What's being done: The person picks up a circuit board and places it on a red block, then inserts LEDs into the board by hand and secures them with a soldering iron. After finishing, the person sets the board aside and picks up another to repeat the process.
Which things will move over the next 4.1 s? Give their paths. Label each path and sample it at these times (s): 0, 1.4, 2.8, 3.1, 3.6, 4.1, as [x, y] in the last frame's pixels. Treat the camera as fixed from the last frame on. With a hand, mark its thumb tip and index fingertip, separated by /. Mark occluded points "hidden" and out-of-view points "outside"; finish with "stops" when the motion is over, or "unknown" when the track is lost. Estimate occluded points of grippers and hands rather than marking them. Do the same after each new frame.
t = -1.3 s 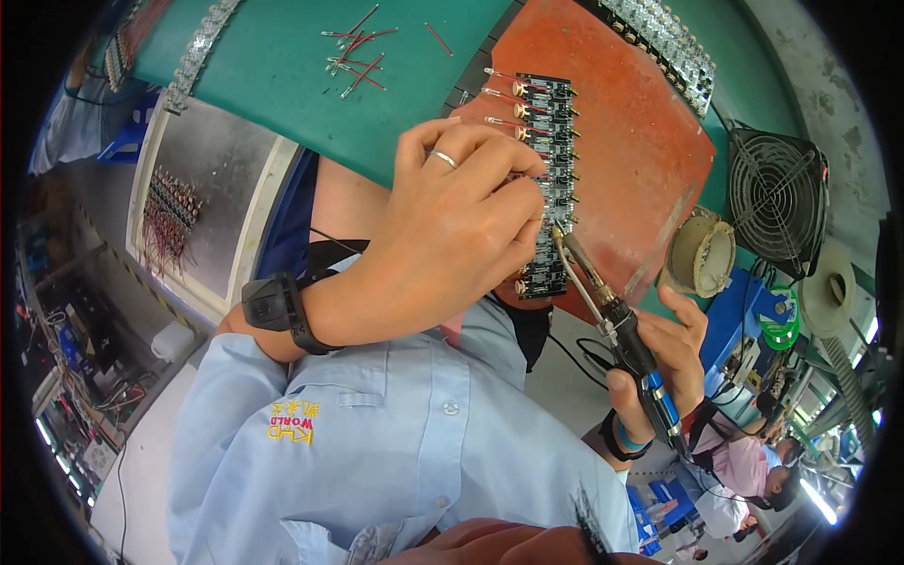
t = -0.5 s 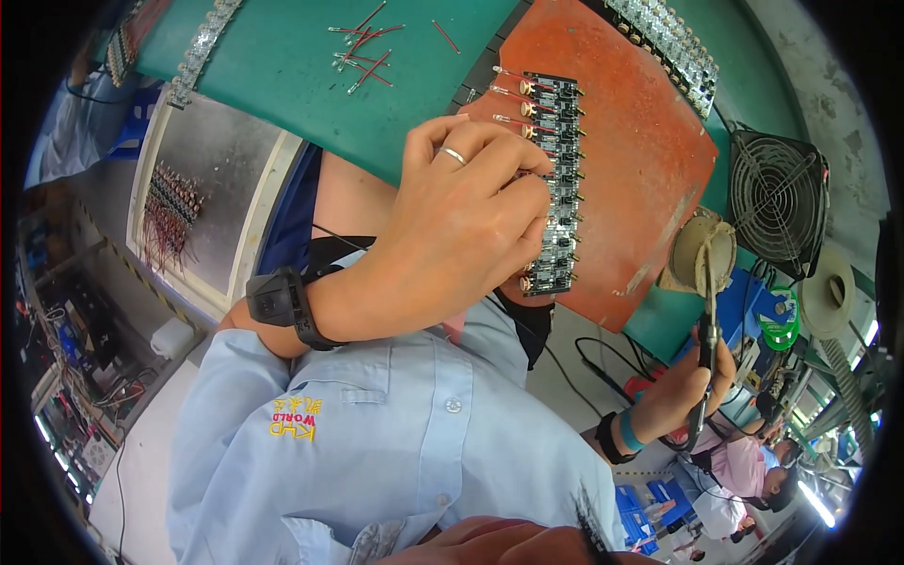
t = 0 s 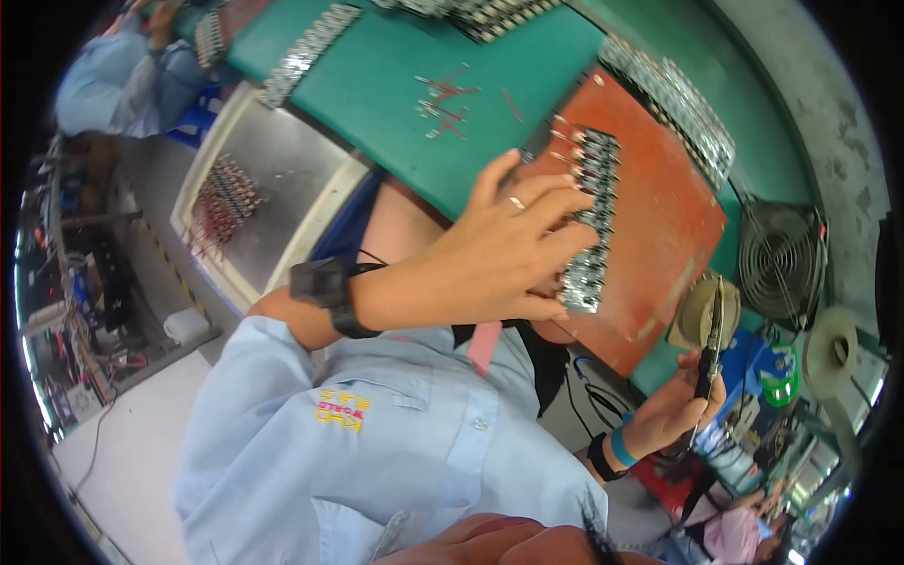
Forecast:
soldering iron: [708, 360] [648, 310] [647, 363] [651, 361] [654, 307] [663, 312]
LED with red leads: hidden [586, 323] hidden [584, 256] [594, 322] [586, 318]
left hand: [556, 309]/[584, 243] [562, 325]/[571, 314] [562, 254]/[563, 251] [565, 248]/[567, 246] [571, 326]/[585, 316] [561, 315]/[565, 310]
right hand: [704, 410]/[715, 370] [606, 332]/[644, 302] [624, 415]/[664, 372] [631, 414]/[668, 370] [618, 352]/[659, 311] [628, 332]/[667, 299]

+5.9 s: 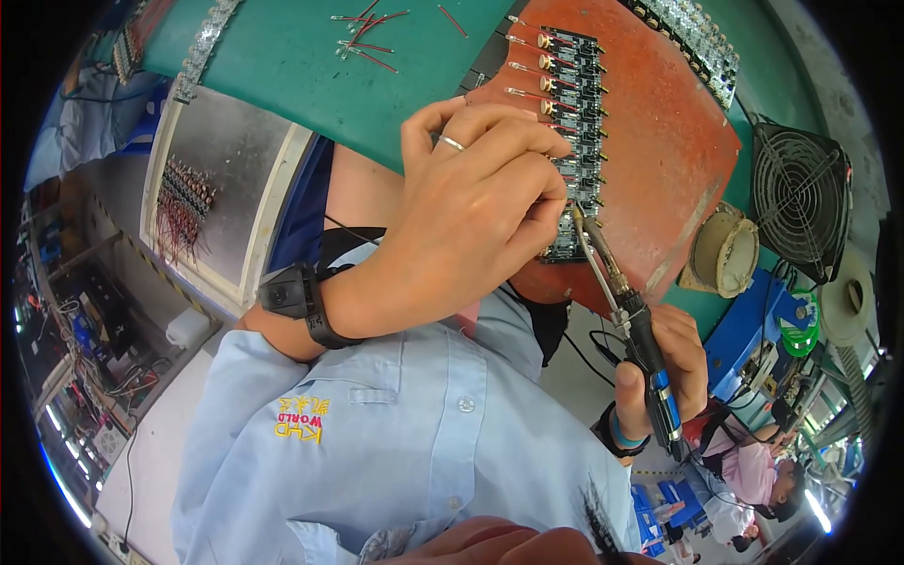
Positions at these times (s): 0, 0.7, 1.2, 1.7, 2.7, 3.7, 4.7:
soldering iron: [634, 319] [683, 328] [638, 318] [718, 330] [699, 298] [634, 263] [628, 247]
LED with red leads: [565, 202] hidden hidden hidden [528, 186] stops
LED with red leads: hidden hidden hidden hidden [364, 42] [576, 301] [567, 278]
left hand: [540, 202]/[544, 197] [538, 200]/[541, 199] [538, 201]/[542, 200] [540, 206]/[540, 197] [361, 56]/[347, 53] [549, 303]/[559, 295] [542, 282]/[541, 275]
right hand: [608, 370]/[656, 327] [643, 384]/[691, 346] [608, 369]/[658, 327] [692, 378]/[722, 339] [698, 337]/[710, 290] [593, 287]/[639, 252] [577, 285]/[628, 239]

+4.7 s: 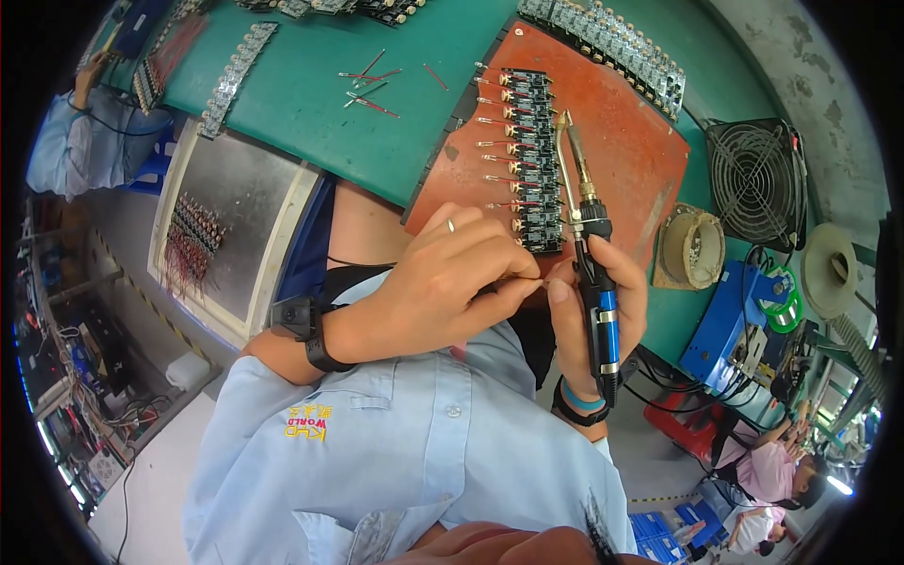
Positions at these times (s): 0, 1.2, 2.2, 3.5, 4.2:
soldering iron: [592, 247] [642, 327] [601, 320] [663, 318] [659, 286]
LED with red leads: [542, 280] hidden hidden hidden [511, 218]
left hand: [521, 286]/[519, 277] [515, 225]/[513, 223] [514, 224]/[513, 222] [517, 223]/[515, 221] [356, 106]/[345, 102]
right hand: [552, 287]/[590, 240] [632, 383]/[669, 331] [583, 363]/[625, 320] [624, 370]/[672, 322] [661, 319]/[673, 280]

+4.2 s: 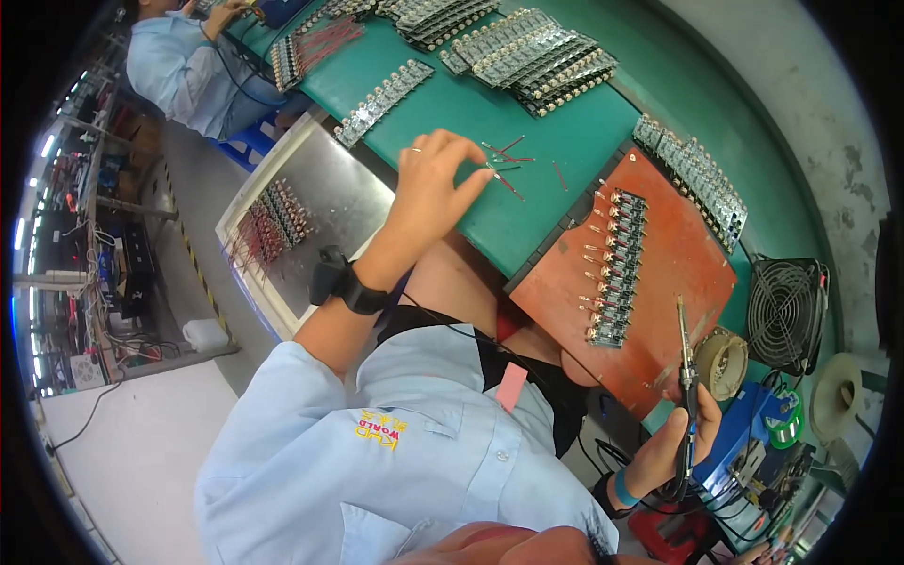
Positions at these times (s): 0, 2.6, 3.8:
soldering iron: [688, 388] [636, 418] [716, 392]
LED with red leads: [500, 169] [604, 336] hidden
left hand: [491, 175]/[483, 169] [585, 330]/[589, 328] [578, 313]/[585, 305]
right hand: [684, 414]/[700, 386] [615, 451]/[652, 424] [709, 428]/[721, 392]

